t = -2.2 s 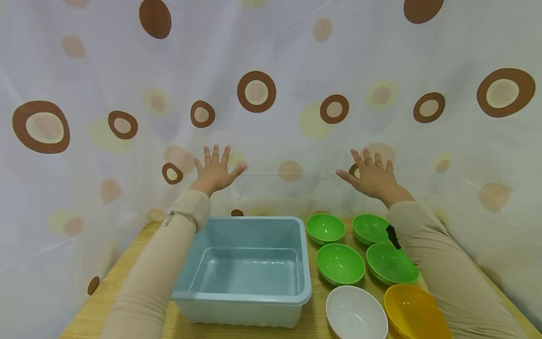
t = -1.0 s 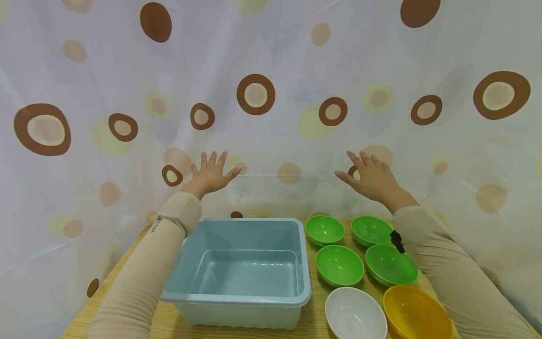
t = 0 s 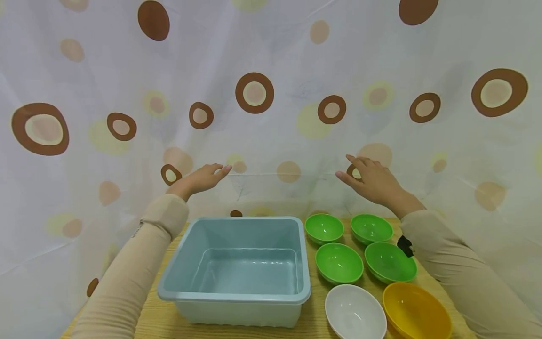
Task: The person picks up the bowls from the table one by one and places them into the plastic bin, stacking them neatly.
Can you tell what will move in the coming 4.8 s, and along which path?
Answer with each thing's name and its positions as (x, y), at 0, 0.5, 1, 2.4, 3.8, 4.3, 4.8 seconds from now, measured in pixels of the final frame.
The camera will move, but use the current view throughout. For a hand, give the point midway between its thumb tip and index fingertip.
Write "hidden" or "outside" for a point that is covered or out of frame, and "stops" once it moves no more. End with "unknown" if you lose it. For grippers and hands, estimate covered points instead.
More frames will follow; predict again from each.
left hand: (236, 166) (231, 174) (220, 179) (201, 213) (198, 235) stops
right hand: (346, 166) (346, 172) (345, 179) (344, 196) (345, 212) (346, 219) (346, 234)

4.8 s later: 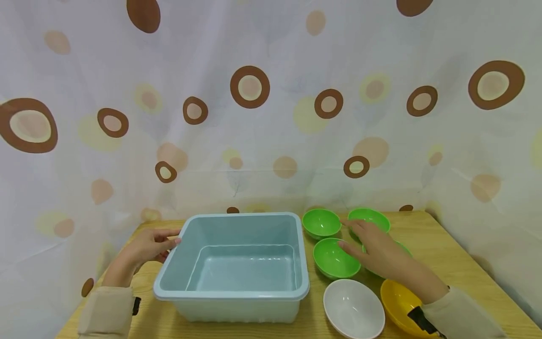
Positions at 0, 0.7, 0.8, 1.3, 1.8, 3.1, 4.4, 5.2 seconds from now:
white bowl: (354, 309) (354, 309) (354, 309) (354, 309) (354, 309) (352, 309) (354, 288) (332, 244)
right hand: (344, 229) (344, 266) (343, 271) (342, 293) (343, 300) (341, 303) (347, 285) (324, 243)

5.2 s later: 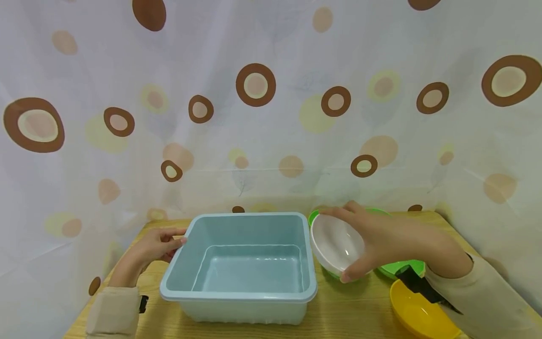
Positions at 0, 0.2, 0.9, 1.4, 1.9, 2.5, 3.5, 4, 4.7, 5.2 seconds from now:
white bowl: (341, 246) (330, 236) (287, 216) (259, 205) (240, 220) (239, 240) (244, 257) (246, 267) (245, 272) (247, 272)
right hand: (333, 244) (322, 234) (284, 213) (255, 204) (237, 217) (235, 238) (241, 255) (244, 265) stops

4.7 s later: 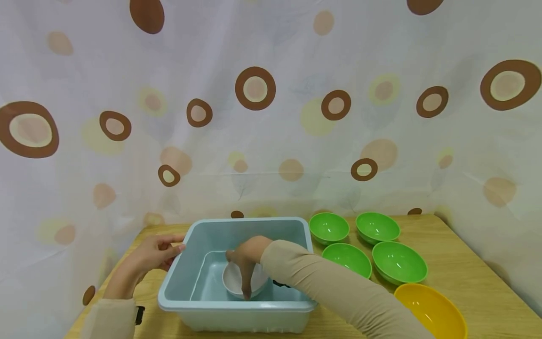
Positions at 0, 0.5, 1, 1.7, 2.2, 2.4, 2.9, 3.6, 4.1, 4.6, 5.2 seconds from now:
right hand: (243, 274) (244, 273) (244, 273) (236, 267) (240, 255) (246, 243) (270, 211) (314, 199) (326, 223) (333, 248) (337, 258)

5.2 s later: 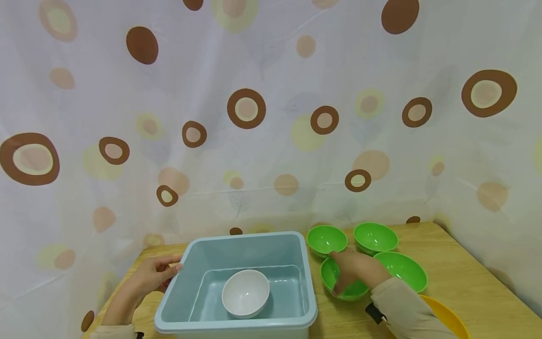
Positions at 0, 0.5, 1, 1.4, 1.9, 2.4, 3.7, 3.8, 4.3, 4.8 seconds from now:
green bowl: (346, 278) (345, 277) (344, 278) (345, 279) (345, 281) (344, 277) (340, 243) (336, 241) (317, 232) (289, 230)
right hand: (335, 270) (335, 272) (335, 272) (334, 272) (334, 273) (335, 269) (335, 240) (333, 238) (313, 226) (288, 227)

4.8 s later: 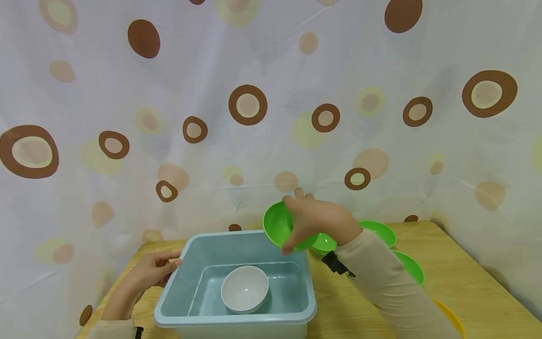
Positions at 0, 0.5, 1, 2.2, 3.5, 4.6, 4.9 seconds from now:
green bowl: (290, 227) (266, 231) (247, 250) (242, 279) (243, 289) stops
right hand: (288, 224) (264, 227) (246, 249) (241, 272) (242, 280) (240, 275) (240, 272)

